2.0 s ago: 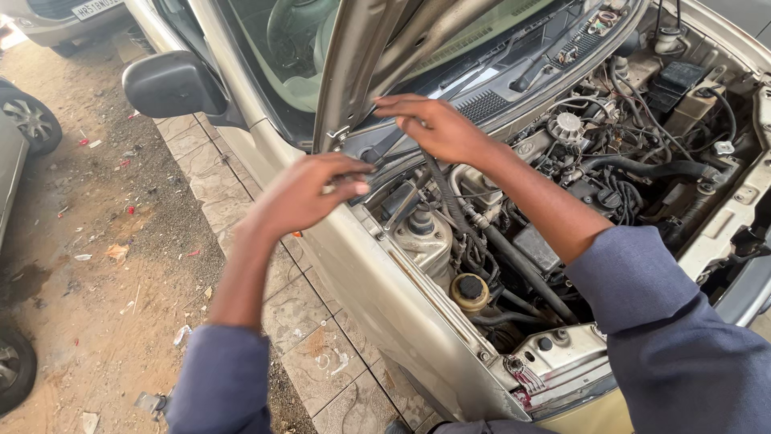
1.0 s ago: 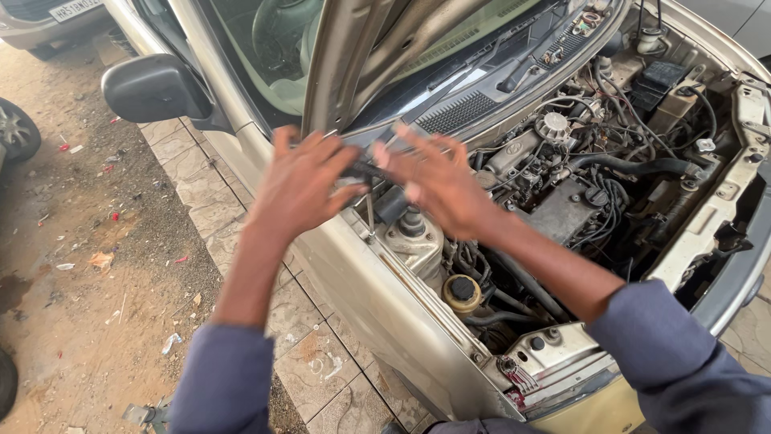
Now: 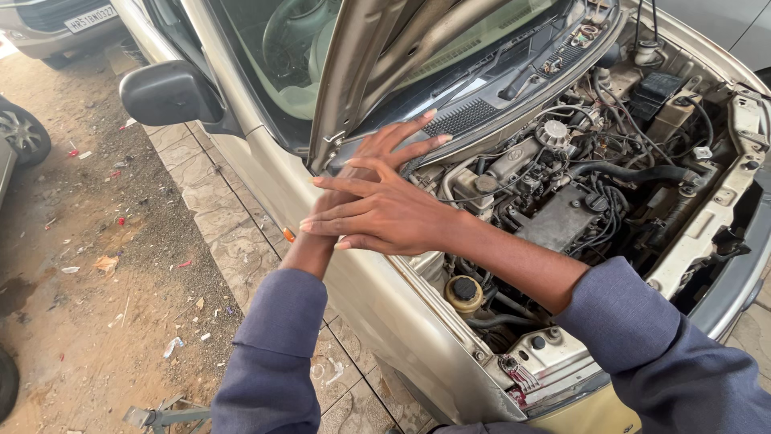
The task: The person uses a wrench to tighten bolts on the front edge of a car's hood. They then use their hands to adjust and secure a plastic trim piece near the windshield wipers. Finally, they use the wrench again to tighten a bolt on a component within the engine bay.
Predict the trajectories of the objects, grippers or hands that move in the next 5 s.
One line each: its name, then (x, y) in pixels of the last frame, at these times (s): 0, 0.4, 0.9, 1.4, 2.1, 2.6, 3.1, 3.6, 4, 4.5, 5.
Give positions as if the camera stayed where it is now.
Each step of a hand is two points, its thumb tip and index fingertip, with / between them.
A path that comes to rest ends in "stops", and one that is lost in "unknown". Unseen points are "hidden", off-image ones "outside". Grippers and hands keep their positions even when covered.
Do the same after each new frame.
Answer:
T-handle socket wrench with black grip: (376, 194) (369, 178) (404, 196) (393, 191) (375, 183) (424, 185) (412, 187) (397, 189) (384, 191) (392, 212) (429, 186)
left hand: (425, 187)/(441, 139) (358, 165)/(346, 142) (342, 195)/(342, 184) (446, 190)/(456, 180) (384, 121)/(391, 117) (344, 289)/(367, 264) (404, 180)/(418, 155) (434, 171)/(450, 161) (351, 208)/(357, 189) (374, 185)/(375, 165) (439, 193)/(473, 158)
right hand: (341, 251)/(306, 230) (400, 172)/(373, 143) (357, 146)/(347, 146) (327, 234)/(304, 233) (343, 253)/(316, 235) (404, 131)/(395, 138) (329, 220)/(315, 204) (340, 246)/(309, 214) (425, 154)/(409, 137) (335, 177)/(333, 170) (327, 256)/(302, 229)

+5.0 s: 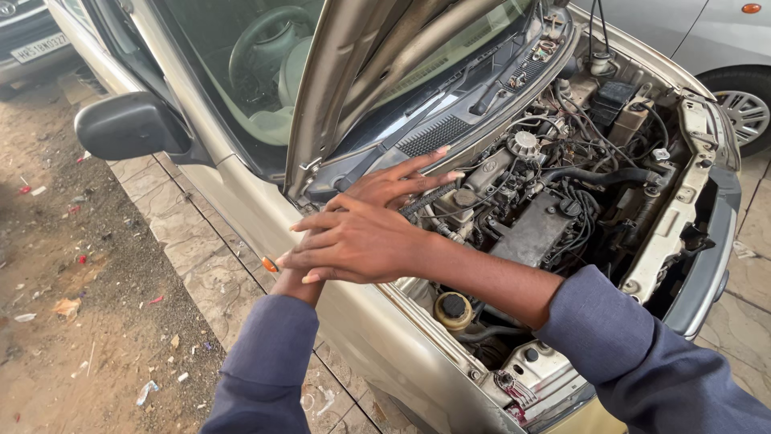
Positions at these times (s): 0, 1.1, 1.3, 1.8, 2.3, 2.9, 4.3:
T-handle socket wrench with black grip: (410, 207) (399, 214) (394, 215) (379, 217) (362, 219) (381, 222) (363, 215)
left hand: (420, 213)/(451, 176) (384, 300)/(389, 280) (356, 220)/(353, 205) (469, 243)/(479, 246) (347, 167)/(351, 158) (338, 249)/(339, 243) (369, 252)/(372, 246)
right hand: (311, 287)/(282, 260) (336, 190)/(319, 186) (302, 258)/(277, 238) (326, 271)/(285, 272) (380, 255)/(348, 221) (340, 184)/(322, 179) (360, 201)/(378, 185)

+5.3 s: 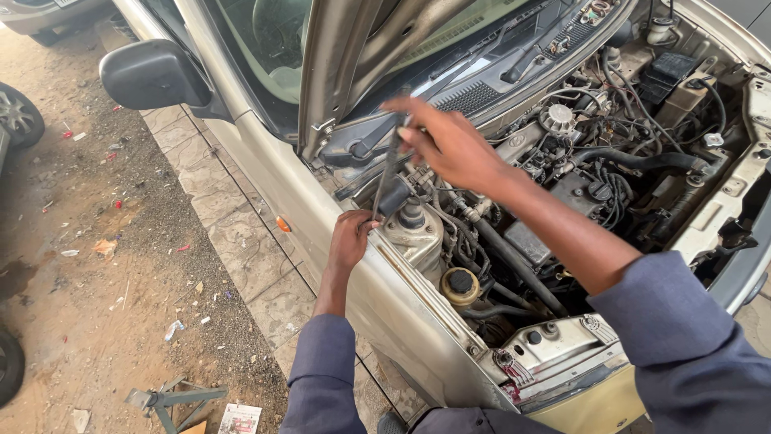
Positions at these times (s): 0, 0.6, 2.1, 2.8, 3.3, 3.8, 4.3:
T-handle socket wrench with black grip: (385, 178) (392, 178) (419, 180) (556, 229) (536, 278) (458, 251) (443, 235)
left hand: (379, 219)/(377, 214) (382, 223)/(381, 216) (380, 223)/(385, 209) (357, 201)/(366, 194) (431, 240)/(434, 232) (414, 185)/(420, 186) (399, 174)/(396, 173)
right hand: (400, 135)/(391, 114) (390, 157)/(400, 137) (430, 140)/(434, 151) (596, 201)/(583, 208) (601, 296)/(592, 297) (491, 281)/(494, 275) (468, 260)/(470, 259)

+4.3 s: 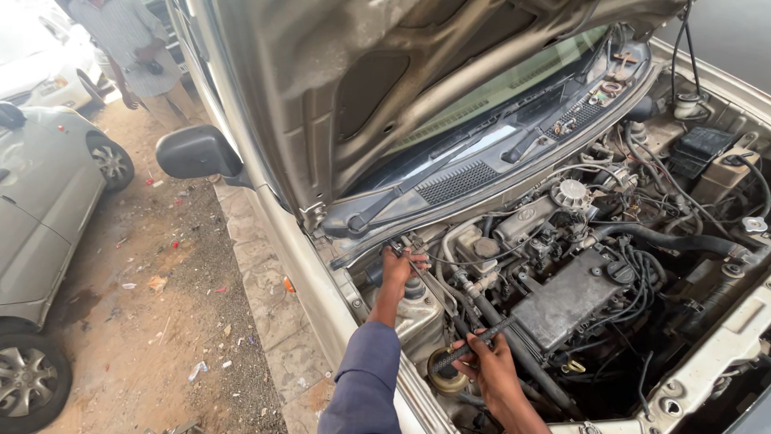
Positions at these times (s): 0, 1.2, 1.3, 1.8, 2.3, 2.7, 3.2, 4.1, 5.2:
left hand: (408, 242)/(406, 240) (403, 247)/(390, 241) (403, 246)/(392, 240) (402, 246)/(402, 244) (451, 312)/(439, 295) (539, 318)/(530, 335) (521, 313)/(508, 330) (492, 308)/(479, 335) (450, 326)/(457, 352)
right hand: (473, 336)/(477, 335) (468, 351)/(473, 347) (469, 351)/(473, 347) (469, 340)/(468, 335) (457, 335)/(458, 321) (450, 330)/(456, 312) (443, 345)/(443, 333) (440, 337)/(429, 339) (486, 329)/(505, 294)

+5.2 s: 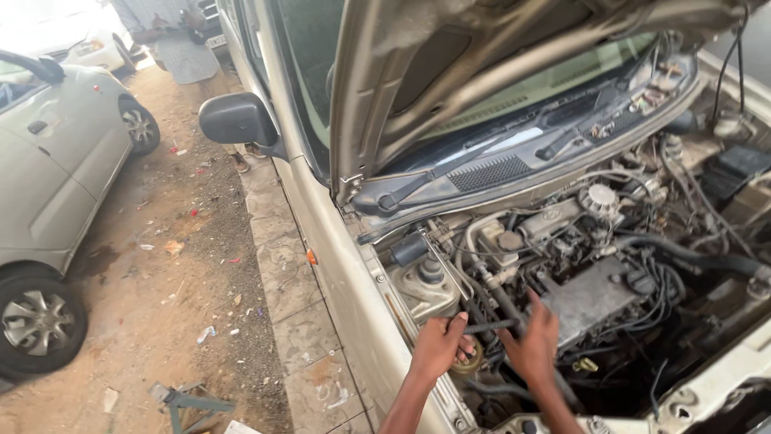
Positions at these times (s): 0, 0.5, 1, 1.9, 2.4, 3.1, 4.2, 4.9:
T-handle socket wrench with black grip: (460, 293) (468, 288) (462, 285) (475, 291) (476, 292) (474, 286) (468, 306) (472, 306)
left hand: (465, 314)/(469, 340) (463, 316)/(478, 340) (496, 324)/(521, 321) (473, 308)/(487, 305) (475, 290)/(488, 302) (477, 277)/(489, 288) (467, 285)/(476, 291) (469, 287)/(476, 291)
right hand: (499, 322)/(522, 291) (500, 304)/(496, 301) (483, 337)/(462, 312) (493, 343)/(504, 313) (497, 321)/(495, 326) (504, 340)/(511, 317) (498, 346)/(492, 328) (508, 345)/(498, 333)

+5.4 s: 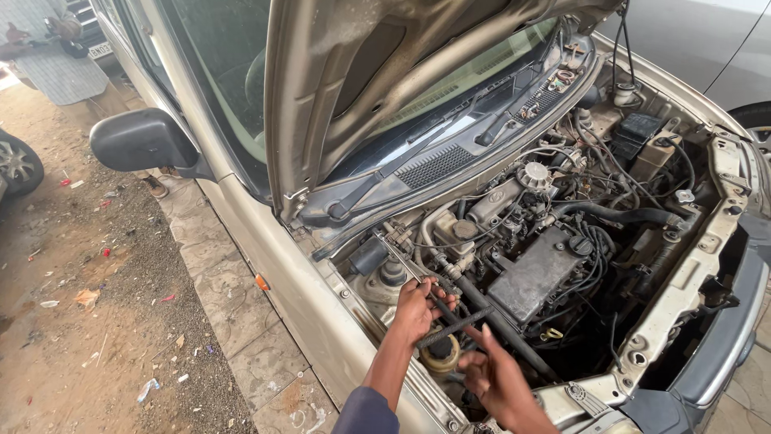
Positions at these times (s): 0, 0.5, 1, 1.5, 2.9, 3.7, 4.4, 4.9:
right hand: (491, 332)/(463, 325) (453, 352)/(457, 320) (474, 321)/(456, 336) (453, 338)/(468, 324) (464, 311)/(458, 312) (453, 333)/(462, 303) (459, 319)/(456, 323) (485, 322)/(476, 328)

